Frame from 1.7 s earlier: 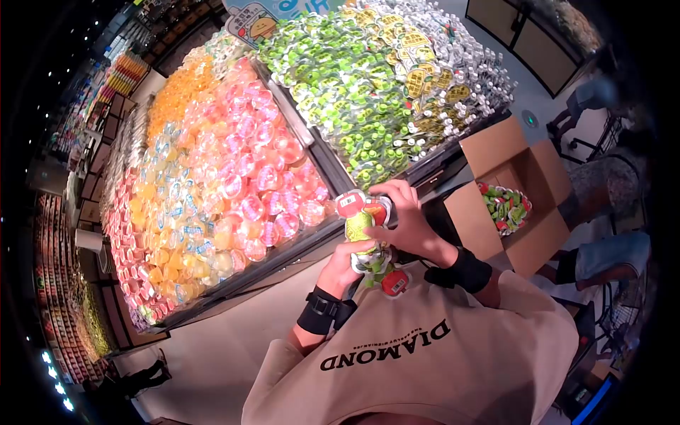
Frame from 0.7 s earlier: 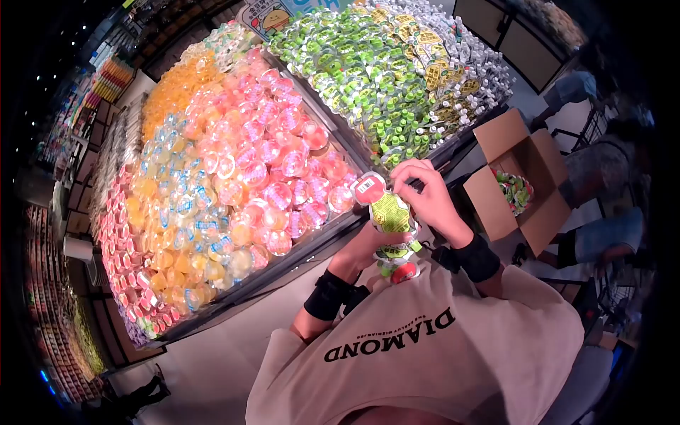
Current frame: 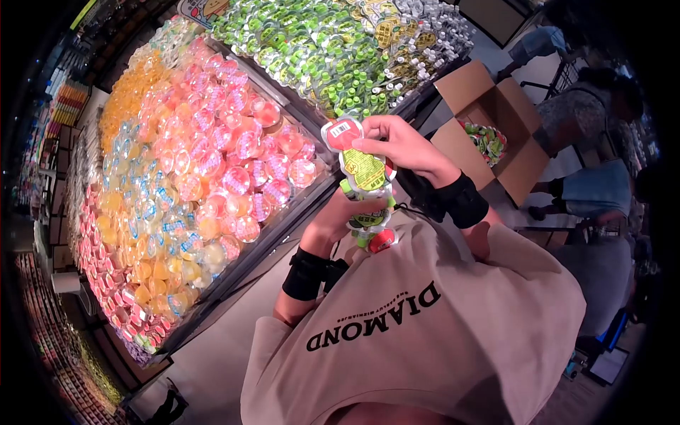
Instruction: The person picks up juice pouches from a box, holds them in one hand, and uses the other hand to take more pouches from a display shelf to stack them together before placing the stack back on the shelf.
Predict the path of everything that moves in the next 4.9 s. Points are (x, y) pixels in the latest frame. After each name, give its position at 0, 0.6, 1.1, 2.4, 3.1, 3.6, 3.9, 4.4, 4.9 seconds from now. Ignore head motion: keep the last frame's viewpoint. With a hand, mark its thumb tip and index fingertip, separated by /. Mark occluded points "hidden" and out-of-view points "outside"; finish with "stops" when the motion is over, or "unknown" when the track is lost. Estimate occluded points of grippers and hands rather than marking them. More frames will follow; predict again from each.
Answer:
green juice pouch with red end: (359, 161) (361, 195) (351, 182) outside outside outside hidden hidden hidden
green juice pouch with red end: hidden (349, 164) (331, 157) (295, 129) (298, 110) (300, 86) (279, 64) (272, 65) (274, 62)
green juice pouch with red end: (374, 232) (375, 227) (372, 218) (334, 146) (342, 109) (344, 88) (323, 63) (315, 56) (307, 63)
left hand: (384, 203)/(387, 178) (340, 174)/(365, 171) (356, 186)/(358, 167) (303, 134)/(303, 118) (312, 109)/(304, 105) (293, 84)/(301, 79) (265, 61)/(274, 53) (264, 58)/(266, 53) (255, 64)/(243, 69)
right hand: (355, 145)/(360, 148) (386, 175)/(360, 172) (360, 149)/(368, 154) outside outside outside outside (291, 46)/(300, 41) (291, 52)/(297, 53)

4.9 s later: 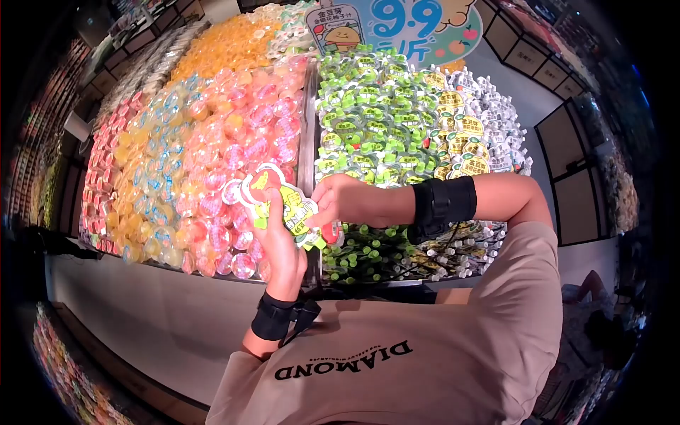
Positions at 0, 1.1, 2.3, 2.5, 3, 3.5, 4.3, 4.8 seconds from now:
green juice pouch with red end: (291, 207) (395, 35) (380, 65) hidden hidden hidden hidden hidden
green juice pouch with red end: (322, 227) (305, 236) (307, 247) (306, 236) (308, 224) (293, 210) (322, 187) (400, 45)
green juice pouch with red end: (255, 202) (264, 204) (275, 212) (272, 202) (250, 194) (262, 196) (287, 190) (262, 207)
left hand: (275, 193)/(269, 181) (284, 204)/(285, 198) (284, 216)/(292, 207) (271, 204)/(298, 197) (267, 190)/(263, 178) (278, 192)/(273, 180) (322, 197)/(292, 171) (283, 201)/(262, 187)
right hand: (307, 218)/(317, 216) (407, 32)/(406, 17) (390, 64)/(380, 60) (375, 45)/(374, 37) (313, 236)/(301, 219) (311, 232)/(294, 200) (313, 174)/(311, 167) (407, 35)/(409, 25)

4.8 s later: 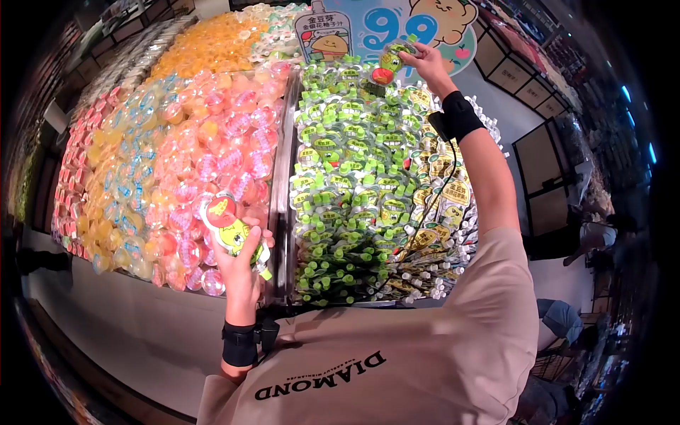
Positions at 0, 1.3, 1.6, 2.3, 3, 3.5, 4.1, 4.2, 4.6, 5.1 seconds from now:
green juice pouch with red end: (234, 232) (275, 235) (311, 243) (327, 199) (375, 79) (373, 85) hidden hidden hidden hidden
left hand: (257, 227)/(235, 209) (255, 221)/(285, 216) (296, 228)/(314, 226) (284, 226)/(276, 211) (275, 236)/(274, 230) (283, 234)/(284, 229) (289, 239)/(291, 234) (297, 250)/(300, 243) unknown
right hand: (400, 50)/(403, 40) (382, 62)/(383, 57) (299, 223)/(312, 215) (312, 204)/(307, 181) (371, 70)/(373, 62) (370, 98)/(368, 73) (377, 73)/(377, 61) (395, 52)/(396, 40) unknown

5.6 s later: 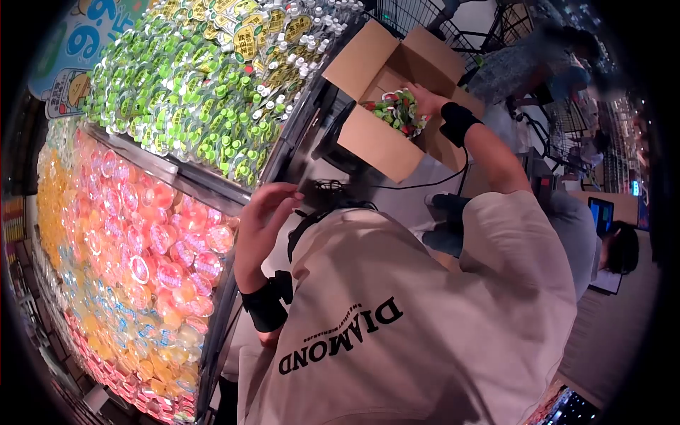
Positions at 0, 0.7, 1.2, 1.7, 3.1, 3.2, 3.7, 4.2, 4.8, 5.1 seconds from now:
bunch of green juice pouches: (395, 112) (395, 112) (395, 105) (411, 89) (350, 169) (340, 179) (324, 200) (292, 213) (269, 231) (271, 238)
green juice pouch with red end: hidden hidden hidden hidden (391, 163) (378, 173) (366, 194) (367, 192) (331, 225) (323, 232)
left hand: (292, 199)/(294, 185) (336, 159)/(337, 151) (342, 151)/(341, 144) (352, 142)/(353, 136) (360, 168)/(364, 145) (354, 181)/(354, 160) (335, 193)/(333, 181) (321, 218)/(301, 184) (278, 210)/(273, 195) (265, 225)/(252, 213)
right hand: (413, 116)/(399, 85) (390, 123)/(375, 100) (400, 103)/(386, 83) (419, 90)/(412, 70) (367, 138)/(352, 115) (353, 154)/(340, 134) (334, 171)/(327, 157) (330, 168)/(319, 153) (283, 209)/(280, 209) (281, 217)/(282, 227)

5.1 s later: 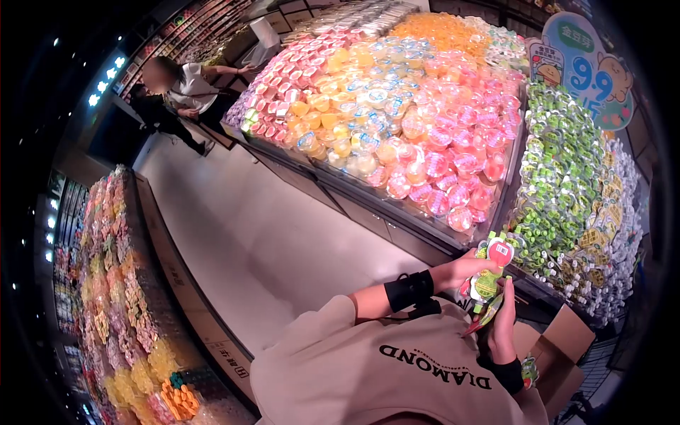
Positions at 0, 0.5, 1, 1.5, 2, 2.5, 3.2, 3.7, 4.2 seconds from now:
bunch of green juice pouches: (488, 271) (459, 254) (464, 244) (455, 228) (453, 220) (457, 208) (484, 208) (484, 212) (482, 217)
green juice pouch with red end: (488, 312) (495, 285) (481, 265) (481, 243) (536, 213) (618, 114) (582, 131) stops
left hand: (497, 267)/(500, 256) (470, 256)/(476, 245) (473, 255)/(481, 239) (464, 231)/(476, 237) (464, 219)/(472, 221) (468, 200)/(472, 204) (491, 204)/(490, 199) (492, 207)/(491, 201) (492, 214)/(490, 208)
right hand: (506, 281)/(493, 280) (505, 270)/(511, 260) (495, 246)/(501, 246) (491, 231)/(499, 231) (550, 205)/(553, 199) unknown

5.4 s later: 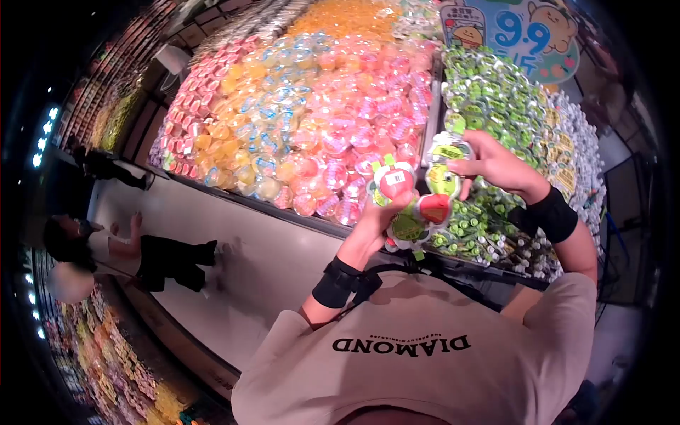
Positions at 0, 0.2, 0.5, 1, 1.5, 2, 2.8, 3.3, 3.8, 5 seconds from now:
bunch of green juice pouches: (402, 204) (408, 211) (397, 213) (398, 211) (405, 207) (421, 200) (420, 198) (418, 198) (417, 199) (456, 188)
green juice pouch with red end: (443, 175) (434, 182) (438, 171) (525, 54) (508, 74) (505, 70) (504, 77) (499, 82) (497, 75) hidden
left hand: (409, 194)/(409, 180) (422, 206)/(423, 181) (406, 198)/(415, 184) (406, 198)/(406, 192) (410, 195)/(409, 190) (428, 189)/(427, 187) (427, 188)/(428, 188) unknown
right hand: (450, 162)/(441, 154) (440, 166)/(429, 153) (450, 152)/(439, 142) (530, 45)/(531, 38) (508, 66)/(511, 62) (506, 63)/(510, 58) (504, 70)/(509, 65) (500, 87)/(503, 87) (494, 73)/(495, 71) (472, 171)/(474, 174)

